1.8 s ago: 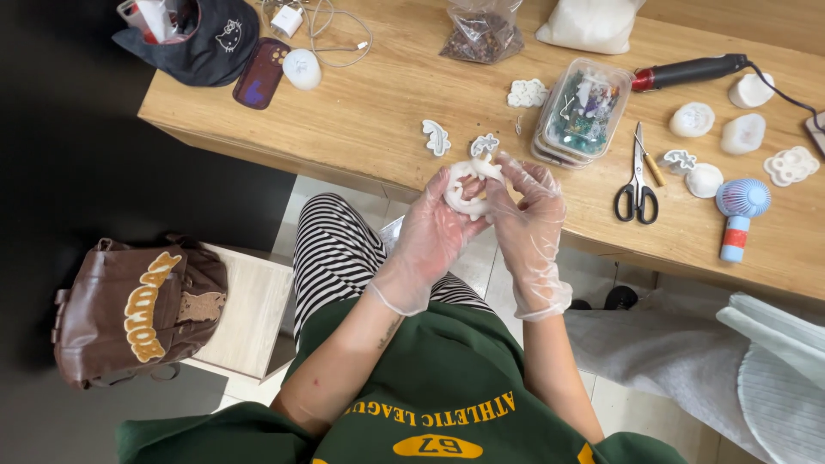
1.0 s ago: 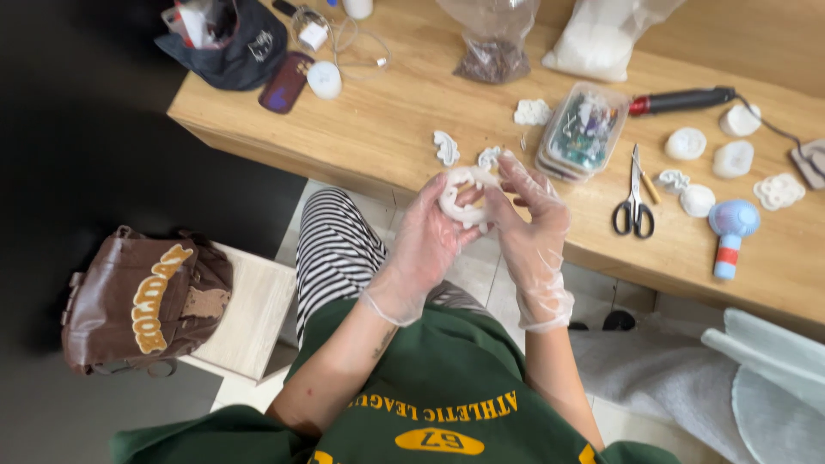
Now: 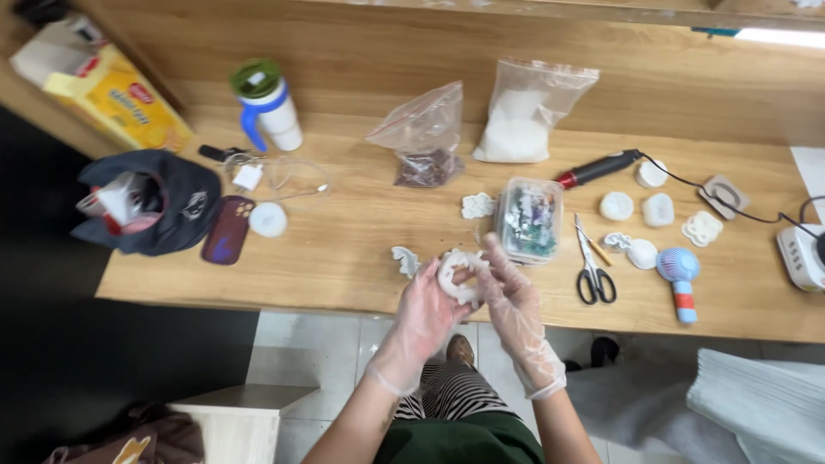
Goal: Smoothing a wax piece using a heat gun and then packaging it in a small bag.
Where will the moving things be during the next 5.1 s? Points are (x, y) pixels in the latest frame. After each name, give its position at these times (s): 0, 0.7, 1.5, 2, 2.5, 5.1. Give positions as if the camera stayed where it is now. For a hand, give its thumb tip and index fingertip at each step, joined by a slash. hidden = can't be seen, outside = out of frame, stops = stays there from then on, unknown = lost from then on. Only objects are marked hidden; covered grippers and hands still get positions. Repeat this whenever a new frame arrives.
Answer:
white ring-shaped wax piece: (463, 277) (478, 245) (397, 254) (480, 162) stops
left hand: (431, 257)/(465, 255) (463, 222)/(482, 229) (384, 244)/(371, 242) outside outside outside
right hand: (480, 276)/(485, 242) (513, 245)/(509, 232) (478, 289)/(469, 283) (434, 382)/(425, 382) (432, 389)/(432, 387) (393, 399)/(401, 400)

